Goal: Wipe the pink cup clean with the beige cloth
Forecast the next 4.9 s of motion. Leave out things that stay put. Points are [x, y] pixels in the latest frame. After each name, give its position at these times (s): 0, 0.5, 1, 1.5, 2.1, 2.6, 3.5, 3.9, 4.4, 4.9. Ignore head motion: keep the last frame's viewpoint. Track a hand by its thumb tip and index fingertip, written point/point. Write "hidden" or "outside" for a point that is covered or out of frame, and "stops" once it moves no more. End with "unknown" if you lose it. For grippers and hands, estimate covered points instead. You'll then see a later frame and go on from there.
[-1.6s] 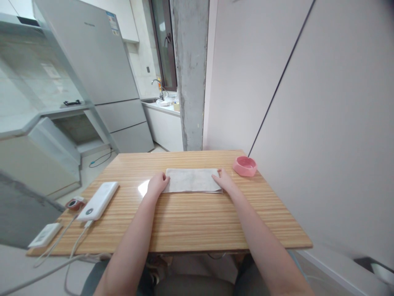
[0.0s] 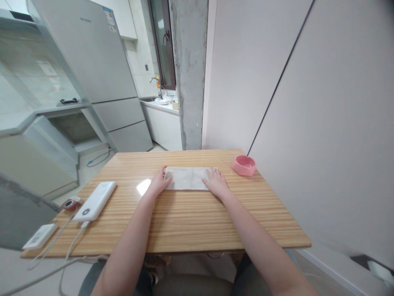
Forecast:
beige cloth: [191, 178] [188, 178] [197, 175] [199, 177] [226, 190] [258, 195] stops
pink cup: [244, 165] [244, 165] [244, 165] [244, 165] [244, 165] [244, 165] [244, 165] [244, 165] [243, 165] [214, 164]
left hand: [171, 178]/[168, 168] [164, 179]/[162, 173] [190, 175]/[193, 165] [207, 188]/[212, 180] [187, 174]/[187, 178] [190, 178]/[190, 181] [193, 187]/[195, 186] [193, 187]/[196, 186] [197, 187]/[199, 188] [198, 182]/[197, 170]
right hand: [203, 180]/[207, 170] [204, 180]/[208, 171] [202, 181]/[207, 171] [214, 175]/[210, 167] [216, 188]/[220, 183] [230, 183]/[228, 175] [192, 183]/[184, 177] [192, 184]/[184, 179] [234, 167]/[237, 162] [212, 171]/[214, 172]

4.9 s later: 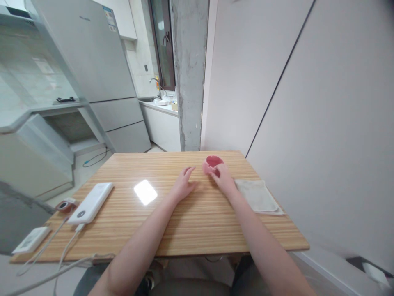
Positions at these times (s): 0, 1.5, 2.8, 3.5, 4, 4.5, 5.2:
beige cloth: [257, 197] [209, 197] [125, 202] stops
pink cup: [214, 165] [138, 171] [138, 171] [138, 171] [138, 171] [163, 172] [194, 172]
left hand: [197, 183]/[197, 171] [190, 177]/[192, 171] [194, 180]/[196, 180] [204, 181]/[208, 177] [204, 182]/[209, 177] unknown
right hand: [212, 173]/[213, 173] [208, 174]/[207, 173] [207, 177]/[204, 175] [203, 179]/[200, 178] [203, 179]/[200, 178] [204, 178]/[202, 181] [208, 171]/[206, 168]

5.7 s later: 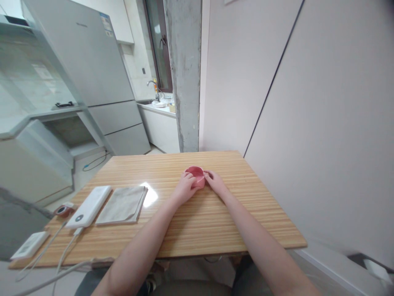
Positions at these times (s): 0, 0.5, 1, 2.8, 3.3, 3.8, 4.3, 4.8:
beige cloth: [123, 205] [123, 205] [126, 204] [204, 178] [203, 177] [203, 176] [201, 173] [201, 176]
pink cup: [195, 177] [195, 179] [194, 178] [195, 174] [192, 168] stops
left hand: [200, 187]/[197, 188] [196, 179]/[197, 170] [123, 189]/[121, 181] [192, 172]/[190, 167] [194, 172]/[189, 167] [195, 172]/[185, 162] stops
right hand: [204, 173]/[201, 172] [203, 174]/[202, 172] [203, 174]/[202, 172] [198, 186]/[196, 186] [196, 183]/[191, 178] [195, 182]/[189, 177] stops

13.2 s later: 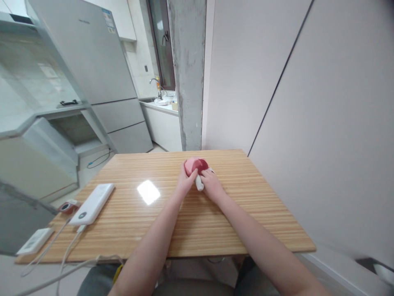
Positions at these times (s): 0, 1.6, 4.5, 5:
beige cloth: [202, 179] [210, 170] [204, 173] [204, 174]
right hand: [198, 180]/[196, 180] [206, 173]/[211, 157] [199, 178]/[194, 175] [199, 180]/[194, 176]

